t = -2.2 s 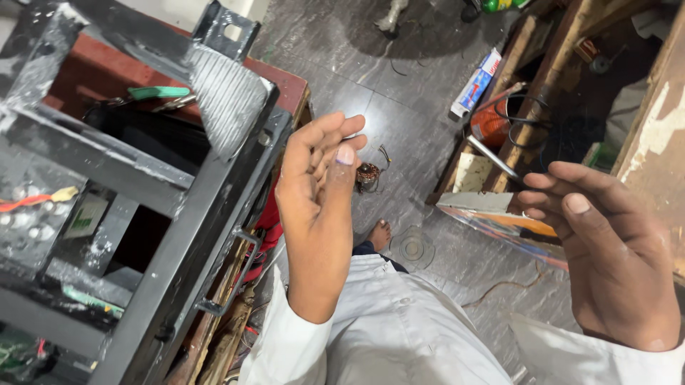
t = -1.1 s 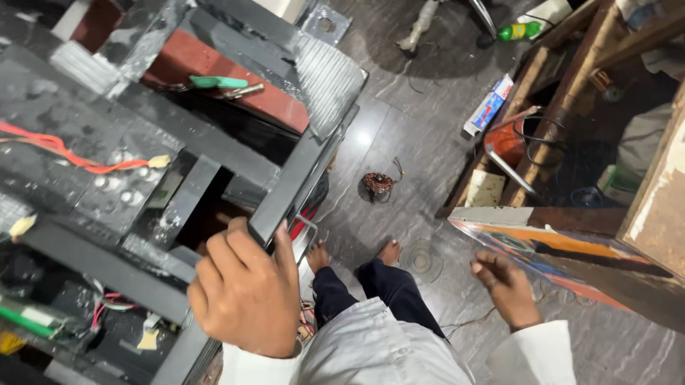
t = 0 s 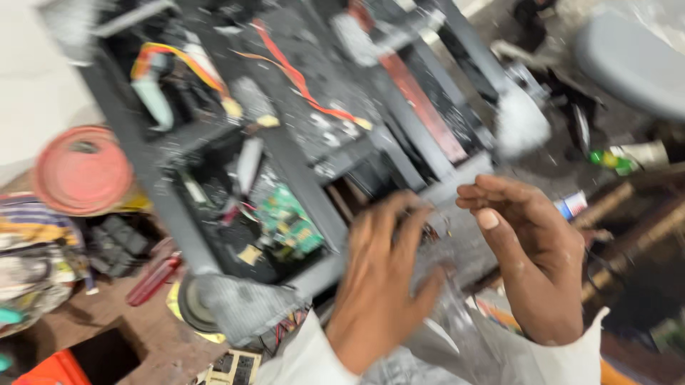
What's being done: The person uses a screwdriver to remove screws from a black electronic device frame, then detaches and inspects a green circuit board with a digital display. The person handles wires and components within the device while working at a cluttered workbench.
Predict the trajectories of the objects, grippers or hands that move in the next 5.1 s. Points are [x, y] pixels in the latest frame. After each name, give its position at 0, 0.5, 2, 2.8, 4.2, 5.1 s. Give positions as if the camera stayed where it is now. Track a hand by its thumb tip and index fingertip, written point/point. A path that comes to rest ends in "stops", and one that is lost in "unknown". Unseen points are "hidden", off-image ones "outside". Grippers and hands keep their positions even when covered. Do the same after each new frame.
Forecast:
red-handled screwdriver: [158, 276] [158, 276] [35, 288] [219, 161] [302, 61] [295, 60]
left hand: [438, 271]/[417, 208] [114, 303]/[93, 296] [74, 295]/[66, 291] [220, 179]/[220, 154] [166, 200]/[165, 190] [152, 150]/[151, 148]
right hand: [483, 216]/[478, 183] [300, 157]/[291, 132] [213, 103]/[243, 105] [161, 128]/[172, 142] [277, 74]/[282, 33] [269, 60]/[275, 36]

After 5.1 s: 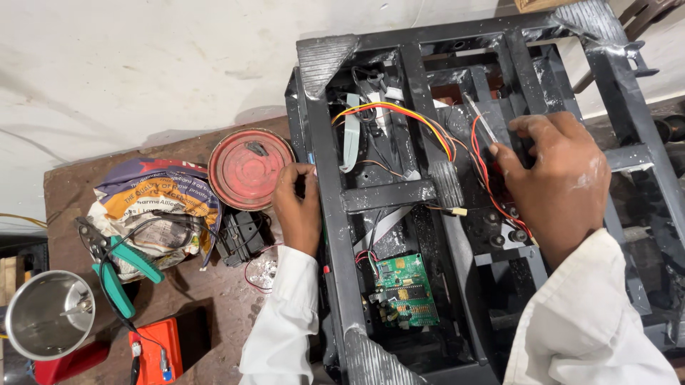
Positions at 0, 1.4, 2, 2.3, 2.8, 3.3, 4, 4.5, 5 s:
red-handled screwdriver: [497, 144] [517, 167] stops
right hand: [497, 148]/[518, 132] [338, 171]/[335, 175] [343, 174]/[333, 178] [348, 177]/[336, 182] [344, 172]/[344, 182] [346, 170]/[344, 178] [343, 173]/[336, 175] [335, 169]/[334, 161] [343, 169]/[333, 175]

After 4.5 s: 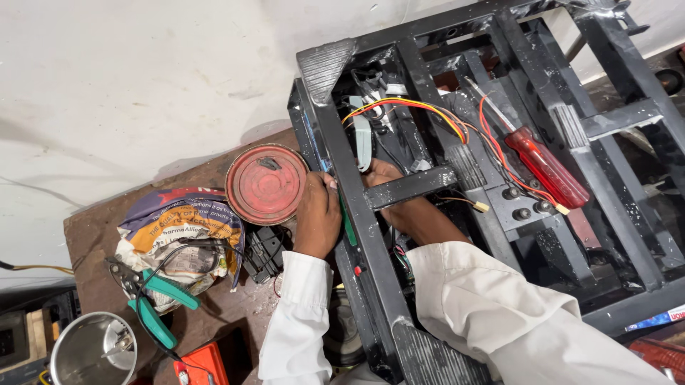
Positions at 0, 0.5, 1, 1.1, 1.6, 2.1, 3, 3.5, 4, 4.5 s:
right hand: [348, 177]/[345, 170] [354, 176]/[345, 184] [350, 178]/[345, 183] [352, 177]/[347, 184] [355, 175]/[348, 186] [356, 179]/[346, 186] [351, 182]/[343, 181] [355, 181]/[346, 183] [357, 178]/[353, 183] [354, 183]/[345, 181]

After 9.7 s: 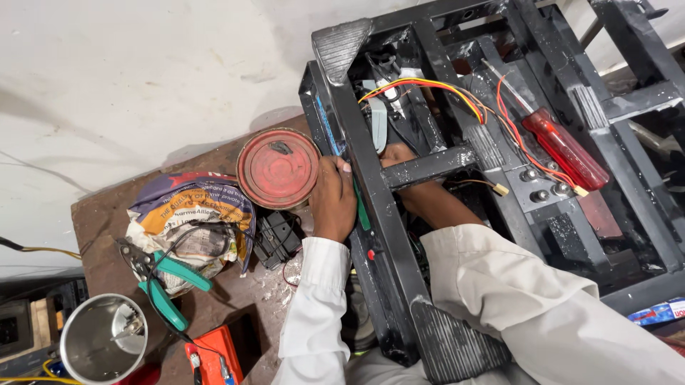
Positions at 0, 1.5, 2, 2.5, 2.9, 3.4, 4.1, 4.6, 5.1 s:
small metal screw with nut: hidden hidden hidden [363, 286] [342, 288] [355, 292] [351, 289] [335, 294] hidden
left hand: [345, 163]/[341, 167] [344, 163]/[340, 166] [334, 176]/[336, 173] [356, 299]/[351, 285] [333, 298]/[323, 284] [328, 312]/[329, 287] [357, 305]/[344, 281] [341, 301]/[329, 295] [265, 292]/[262, 296]
right hand: [370, 166]/[363, 170] [367, 169]/[369, 175] [427, 225]/[422, 226] [372, 273]/[361, 286] [351, 289]/[336, 299] [364, 288]/[340, 293] [358, 281]/[355, 284] [358, 306]/[334, 295] [411, 221]/[396, 213]

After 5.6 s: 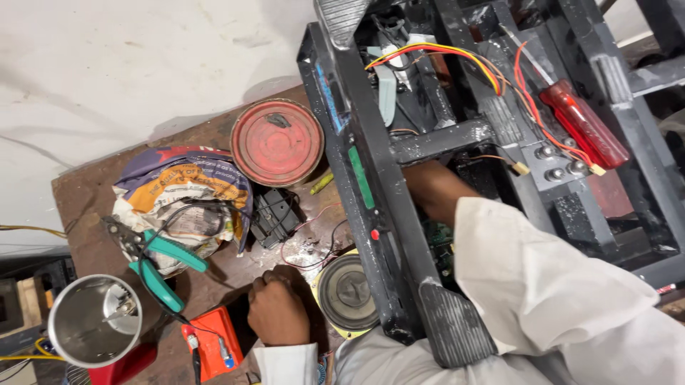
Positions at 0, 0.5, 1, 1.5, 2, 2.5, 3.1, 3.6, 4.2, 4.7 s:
green circuit board with digital display: hidden hidden [401, 159] [423, 205] [456, 204] [476, 248] [471, 305] [471, 300] [461, 284] [459, 278]
left hand: [285, 280]/[276, 285] [280, 267]/[254, 272] [277, 262]/[257, 272] [299, 252]/[283, 248] [357, 240]/[344, 227] [471, 257]/[463, 238] [424, 237]/[432, 200] [414, 293]/[416, 285] [442, 191]/[431, 159] [378, 161]/[361, 112]
right hand: [385, 173]/[379, 168] [399, 185]/[385, 161] [407, 178]/[387, 153] [417, 216]/[408, 203] [455, 214]/[438, 193] [467, 274]/[459, 245] [497, 297]/[465, 285] [481, 297]/[466, 280] [472, 293]/[463, 268] [466, 288]/[456, 261]

